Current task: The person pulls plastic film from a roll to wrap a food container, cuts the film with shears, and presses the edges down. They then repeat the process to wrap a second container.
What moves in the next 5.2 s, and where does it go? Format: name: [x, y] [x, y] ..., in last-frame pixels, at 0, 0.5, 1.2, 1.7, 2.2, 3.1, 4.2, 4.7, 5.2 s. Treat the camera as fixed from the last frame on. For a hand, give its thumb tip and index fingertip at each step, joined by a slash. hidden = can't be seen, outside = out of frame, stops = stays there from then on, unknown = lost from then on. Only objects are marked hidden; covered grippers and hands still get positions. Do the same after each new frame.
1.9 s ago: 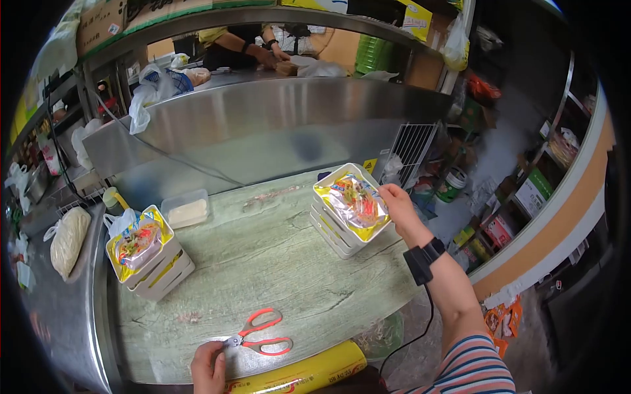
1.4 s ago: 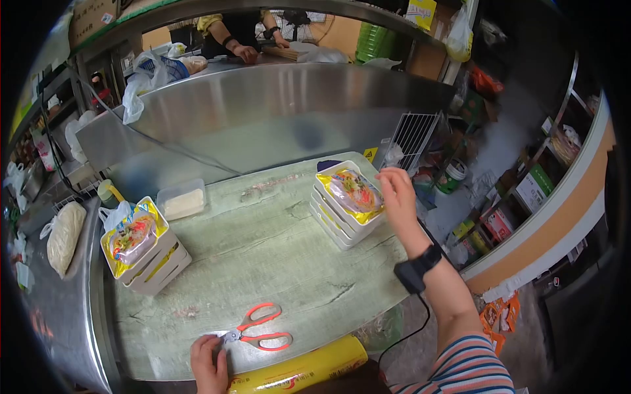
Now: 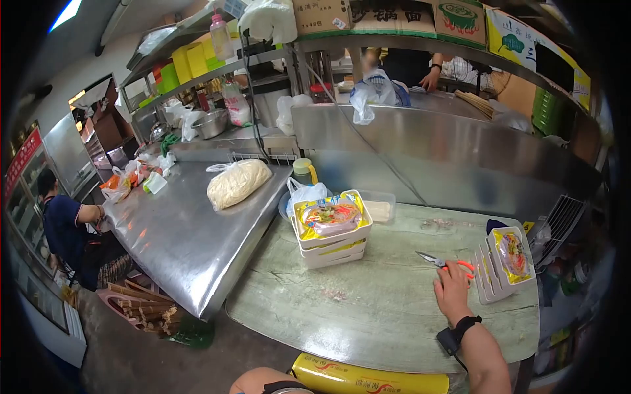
white tray with yellow noodle packet: [330, 217] [330, 217] [330, 217] [330, 217] [330, 217] [330, 217] [330, 217] [333, 212] [384, 328]

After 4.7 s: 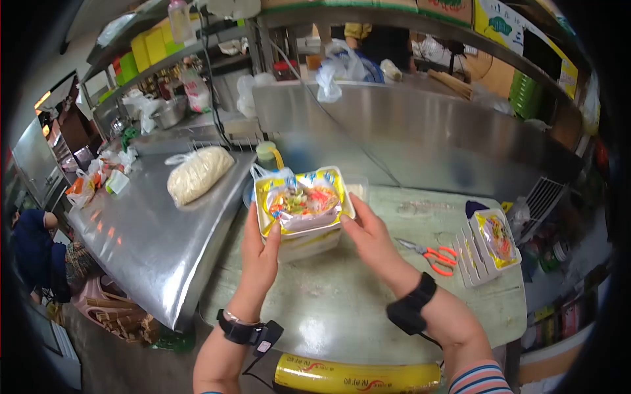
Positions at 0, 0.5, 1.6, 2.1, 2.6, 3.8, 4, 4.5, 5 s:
white tray with yellow noodle packet: [303, 202] [369, 322] stops
left hand: [277, 230]/[258, 207] [338, 345]/[329, 316] [276, 363]/[280, 363] [279, 370]/[279, 360] [379, 393]/[385, 388] [296, 371]/[297, 367] [298, 373]/[296, 367] [320, 391]/[317, 386] [334, 391]/[322, 387]
right hand: [345, 222]/[352, 200] [398, 352]/[405, 325] [414, 386]/[416, 377] outside/[411, 389] outside outside outside outside/[403, 393] outside

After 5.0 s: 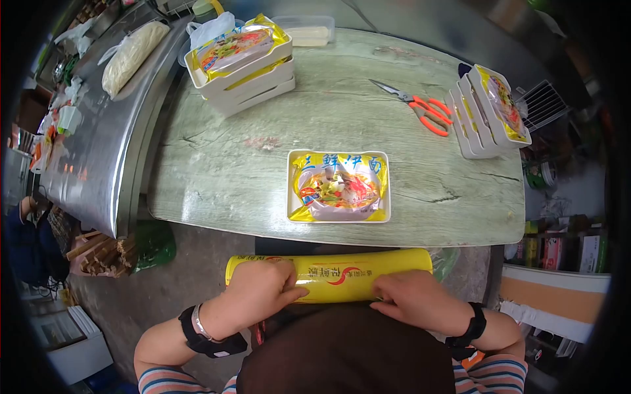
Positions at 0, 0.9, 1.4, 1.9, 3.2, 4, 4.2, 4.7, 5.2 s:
white tray with yellow noodle packet: [338, 186] [338, 186] [338, 186] [338, 186] [338, 186] [337, 205] [339, 215] [343, 233] [341, 232]
left hand: [302, 289]/[285, 284] [318, 310]/[316, 303] [273, 296]/[273, 284] [275, 316]/[270, 305] [215, 128]/[219, 148] [286, 143]/[282, 153] [283, 142]/[286, 158] [286, 178]/[281, 186] [291, 199]/[303, 203]
right hand: [379, 305]/[385, 298] [364, 304]/[370, 294] [392, 300]/[394, 291] [416, 310]/[420, 303] [436, 150]/[437, 158] [391, 137]/[391, 152] [393, 139]/[393, 154] [393, 175]/[389, 180] [394, 201]/[384, 201]

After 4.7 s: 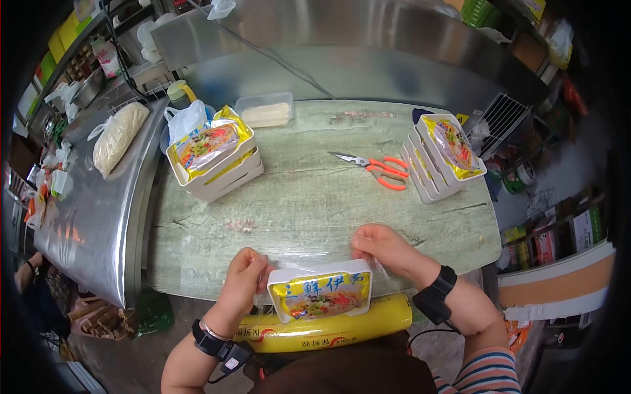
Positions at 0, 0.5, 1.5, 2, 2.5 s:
white tray with yellow noodle packet: [319, 294] [319, 292] [318, 337] [323, 329] [329, 321]
left hand: [264, 256]/[262, 264] [272, 273]/[282, 274] [257, 321]/[271, 326] unknown
right hand: [354, 241]/[351, 244] [360, 261]/[351, 262] [353, 301]/[352, 308] unknown

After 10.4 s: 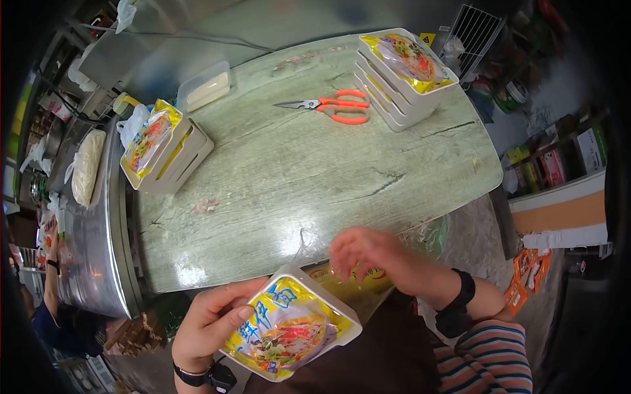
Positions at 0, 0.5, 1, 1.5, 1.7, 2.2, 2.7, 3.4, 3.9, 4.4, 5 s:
white tray with yellow noodle packet: [290, 328] [290, 331] [289, 332] [300, 342] [297, 342] [303, 333] [291, 320] [290, 341] [299, 310] [299, 306] [297, 305]
left hand: [252, 309]/[263, 282] [254, 311]/[265, 284] [256, 312]/[267, 284] [264, 324]/[277, 289] [274, 322]/[274, 256] [307, 318]/[339, 274] [292, 315]/[320, 275] [218, 272]/[237, 242] [221, 326]/[207, 322] [189, 292]/[193, 290] [208, 305]/[226, 299]
right hand: [352, 239]/[339, 251] [352, 245]/[342, 250] [331, 236]/[335, 242] [293, 283]/[290, 293] [289, 292]/[289, 298] [297, 284]/[285, 295] [313, 278]/[303, 264] [291, 306]/[281, 295] [295, 266]/[296, 264] [302, 264]/[297, 259] [299, 261]/[295, 258]

